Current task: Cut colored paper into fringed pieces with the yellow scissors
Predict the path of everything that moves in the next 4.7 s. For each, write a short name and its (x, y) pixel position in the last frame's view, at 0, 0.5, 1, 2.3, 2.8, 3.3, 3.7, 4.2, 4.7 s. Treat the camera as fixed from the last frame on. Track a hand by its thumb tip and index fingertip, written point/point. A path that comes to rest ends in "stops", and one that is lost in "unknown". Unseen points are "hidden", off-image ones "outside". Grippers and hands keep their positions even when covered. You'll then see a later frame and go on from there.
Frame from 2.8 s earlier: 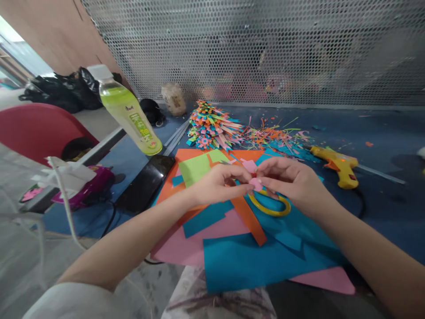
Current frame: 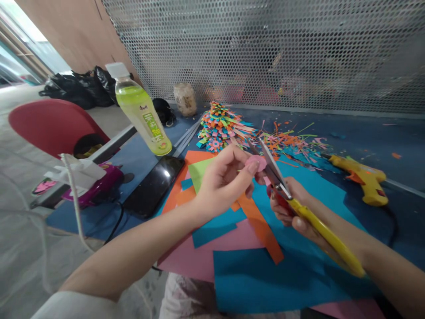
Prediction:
yellow and red scissors: hidden hidden hidden hidden (290, 181) (279, 186) stops
small pink paper cutout: (256, 163) (255, 164) (256, 165) (256, 155) (255, 157) (234, 177) stops
left hand: (263, 162)/(251, 170) (262, 161)/(251, 171) (263, 163)/(252, 173) (261, 159)/(259, 161) (256, 162)/(259, 161) (232, 174)/(229, 171) (237, 188)/(227, 191) (219, 205)/(210, 204) (239, 216)/(219, 212)

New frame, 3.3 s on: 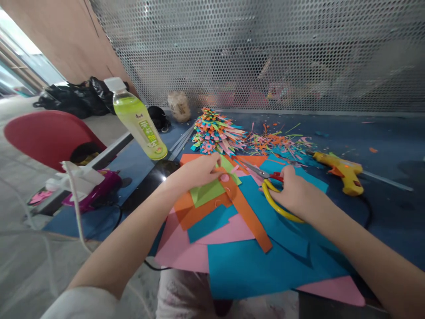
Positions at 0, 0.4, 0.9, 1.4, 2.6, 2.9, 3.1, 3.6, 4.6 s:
yellow and red scissors: (268, 183) (268, 184) (267, 184) (266, 185) (266, 185) (265, 184) (266, 184) (282, 166) (294, 157)
left hand: (223, 173)/(221, 171) (228, 186)/(220, 190) (212, 202)/(203, 201) (231, 211)/(211, 208) (264, 144)/(266, 135) (246, 160)/(248, 152) (230, 178)/(237, 169) (226, 175)/(230, 168) (224, 172)/(234, 153)
right hand: (264, 185)/(278, 179) (262, 188)/(277, 181) (262, 188)/(276, 181) (263, 188)/(276, 181) (265, 190)/(275, 182) (264, 189)/(275, 182) (263, 188)/(274, 182) (273, 166)/(285, 166) (281, 156)/(297, 157)

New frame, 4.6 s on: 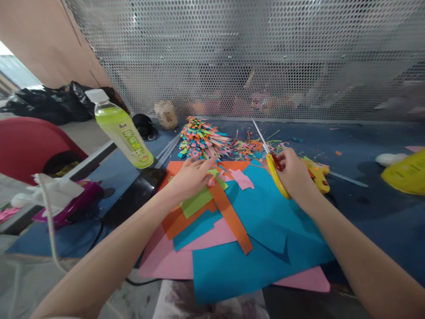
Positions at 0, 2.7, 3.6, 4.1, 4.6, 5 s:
yellow and red scissors: (271, 161) (269, 183) (262, 188) (259, 192) stops
long orange paper strip: (232, 216) (220, 185) (217, 189) stops
left hand: (209, 177)/(219, 159) (212, 188)/(214, 192) (210, 176)/(211, 180) (213, 182)/(216, 184) (216, 185)/(218, 189) (216, 184)/(217, 188)
right hand: (260, 161)/(274, 162) (265, 192)/(262, 188) (259, 201)/(255, 185) (256, 204)/(256, 188) stops

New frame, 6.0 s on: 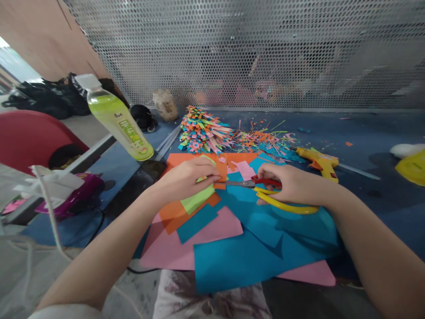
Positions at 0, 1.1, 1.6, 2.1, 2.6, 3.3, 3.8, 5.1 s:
yellow and red scissors: (260, 188) (255, 179) (250, 184) stops
left hand: (217, 178)/(219, 182) (213, 154)/(208, 154) (216, 157)/(208, 157) (217, 159)/(209, 160) (217, 158)/(208, 159) (215, 159)/(209, 159) stops
right hand: (259, 198)/(263, 184) (242, 187)/(248, 181) (237, 192)/(244, 185) (238, 193)/(248, 187) (239, 191)/(251, 187) (240, 193)/(250, 187) (239, 192)/(251, 187) (240, 192)/(255, 187)

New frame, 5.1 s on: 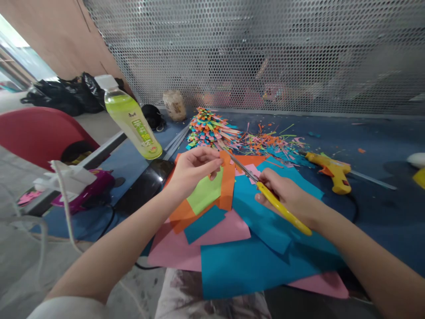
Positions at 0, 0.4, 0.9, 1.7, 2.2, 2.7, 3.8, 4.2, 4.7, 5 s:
left hand: (224, 161)/(220, 158) (225, 161)/(220, 157) (224, 160)/(220, 157) (232, 165)/(219, 155) (224, 160)/(215, 150) (228, 164)/(219, 153) (227, 159)/(212, 145) (231, 162)/(215, 148) (226, 158)/(211, 144) (231, 161)/(218, 147)

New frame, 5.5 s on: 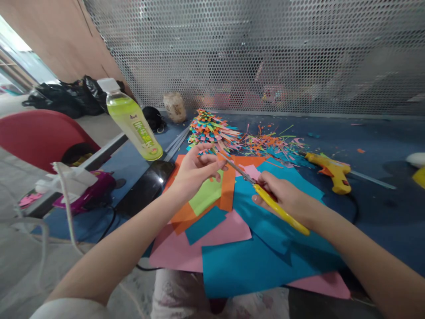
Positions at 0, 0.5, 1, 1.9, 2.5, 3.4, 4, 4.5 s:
yellow and red scissors: (261, 190) (261, 189) (263, 190) (261, 189) (264, 189) (263, 189) (270, 174) (306, 167)
left hand: (228, 162)/(214, 147) (232, 167)/(218, 150) (231, 167)/(220, 152) (230, 164)/(218, 150) (226, 159)/(213, 147) (227, 161)/(215, 150) (229, 164)/(222, 151) (231, 169)/(230, 168)
right hand: (247, 197)/(262, 193) (249, 197)/(260, 192) (249, 196)/(262, 193) (250, 198)/(260, 192) (249, 193)/(264, 191) (249, 194)/(263, 191) (255, 174)/(272, 178) (293, 161)/(317, 156)

